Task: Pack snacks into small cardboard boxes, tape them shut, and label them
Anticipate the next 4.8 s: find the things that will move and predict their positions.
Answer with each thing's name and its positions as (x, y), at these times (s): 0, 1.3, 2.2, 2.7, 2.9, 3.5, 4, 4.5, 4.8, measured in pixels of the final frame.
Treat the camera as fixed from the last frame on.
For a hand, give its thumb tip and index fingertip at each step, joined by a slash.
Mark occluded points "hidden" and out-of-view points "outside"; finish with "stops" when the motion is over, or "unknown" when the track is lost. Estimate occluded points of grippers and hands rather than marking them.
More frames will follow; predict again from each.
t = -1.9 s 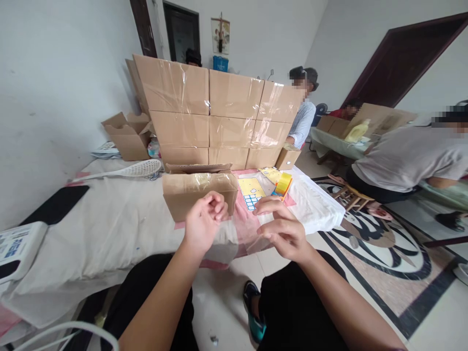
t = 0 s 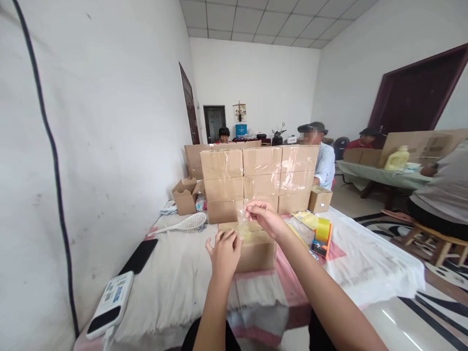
strip of clear tape: (243, 220) (242, 234) (243, 232) stops
small blue-edged label sticker: hidden hidden hidden hidden hidden hidden hidden (289, 234) (283, 244)
left hand: (237, 238)/(241, 237) (240, 240)/(238, 234) (244, 254)/(258, 241) (258, 271)/(254, 245) (260, 272)/(256, 244) (268, 275)/(258, 250) (292, 290)/(278, 265) (285, 282)/(276, 260) (251, 254)/(243, 243)
right hand: (247, 208)/(247, 213) (249, 229)/(248, 230) (250, 223)/(257, 221) (253, 222)/(257, 222) (254, 222)/(257, 222) (272, 220)/(269, 217) unknown

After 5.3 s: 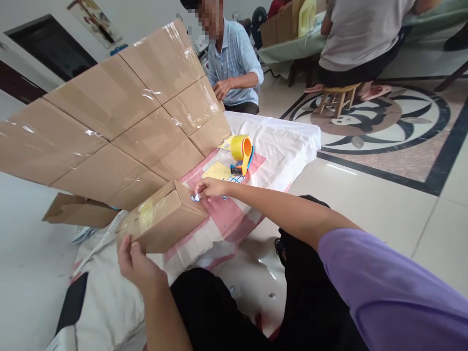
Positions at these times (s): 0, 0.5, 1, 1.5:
small blue-edged label sticker: (196, 197) (206, 181) (193, 196) (193, 194)
left hand: (139, 243)/(130, 235) (148, 238)/(127, 235) (151, 238)/(127, 235) (153, 238)/(128, 234)
right hand: (201, 197)/(198, 196) (205, 189)/(204, 181) (196, 198)/(194, 198) (199, 182)/(196, 167)

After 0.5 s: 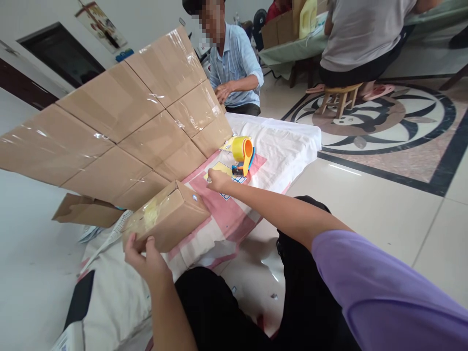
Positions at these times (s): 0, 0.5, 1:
small blue-edged label sticker: (208, 181) (196, 196) (195, 195)
right hand: (208, 190)/(206, 182) (199, 198)/(197, 199) (202, 183)/(199, 168)

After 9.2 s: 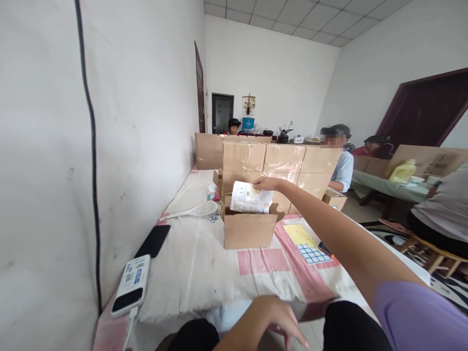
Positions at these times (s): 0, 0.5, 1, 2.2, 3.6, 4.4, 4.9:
small cardboard box: (249, 226) (249, 226) (249, 226) (258, 246) (271, 247) (265, 242) (265, 242)
tape dispenser with yellow roll: (327, 250) (327, 250) (327, 250) (327, 250) (353, 234) (331, 240) (349, 246)
right hand: (253, 188)/(254, 192) (251, 198)/(250, 201) (266, 197)/(265, 194) (281, 229)/(280, 211) (348, 224)/(338, 226) (332, 227)/(325, 239) (353, 219)/(343, 228)

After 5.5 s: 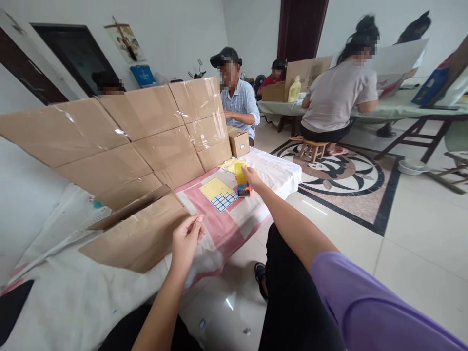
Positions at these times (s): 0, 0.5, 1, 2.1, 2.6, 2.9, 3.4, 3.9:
small cardboard box: (137, 232) (137, 232) (153, 224) (155, 228) (158, 229) (233, 132) (253, 152) (248, 149)
strip of clear tape: (207, 224) (193, 223) (182, 215) (162, 206) (150, 210) hidden hidden hidden
left hand: (203, 217)/(205, 218) (188, 221)/(194, 219) (129, 221)/(120, 203) (157, 226)/(162, 213) (150, 232)/(161, 219) (152, 229)/(155, 215) (165, 228)/(168, 211) (151, 228)/(156, 213)
right hand: (238, 162)/(240, 170) (190, 219)/(191, 217) (184, 202)/(190, 207) (164, 198)/(171, 172) (182, 236)/(187, 186) (239, 160)/(271, 131) (258, 162)/(271, 151) (257, 157)/(257, 159)

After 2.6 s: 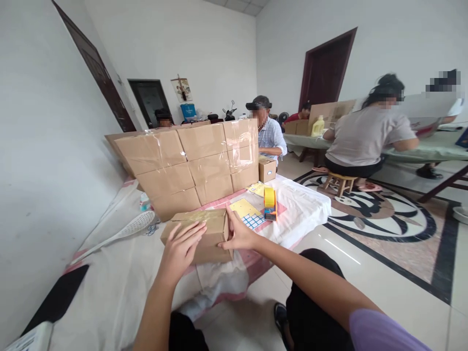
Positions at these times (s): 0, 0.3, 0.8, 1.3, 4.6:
small cardboard box: (201, 237) (272, 163) (282, 180) stops
teal and pink snack pack: (145, 204) (145, 204) (145, 204) (145, 204) (117, 177)
left hand: (197, 238)/(208, 228) (201, 235)/(207, 223) (209, 237)/(214, 222) (199, 234)/(204, 222) unknown
right hand: (221, 248)/(227, 203) (277, 186)/(307, 164) (287, 189)/(299, 181) (287, 185)/(287, 186) (106, 177)/(107, 172)

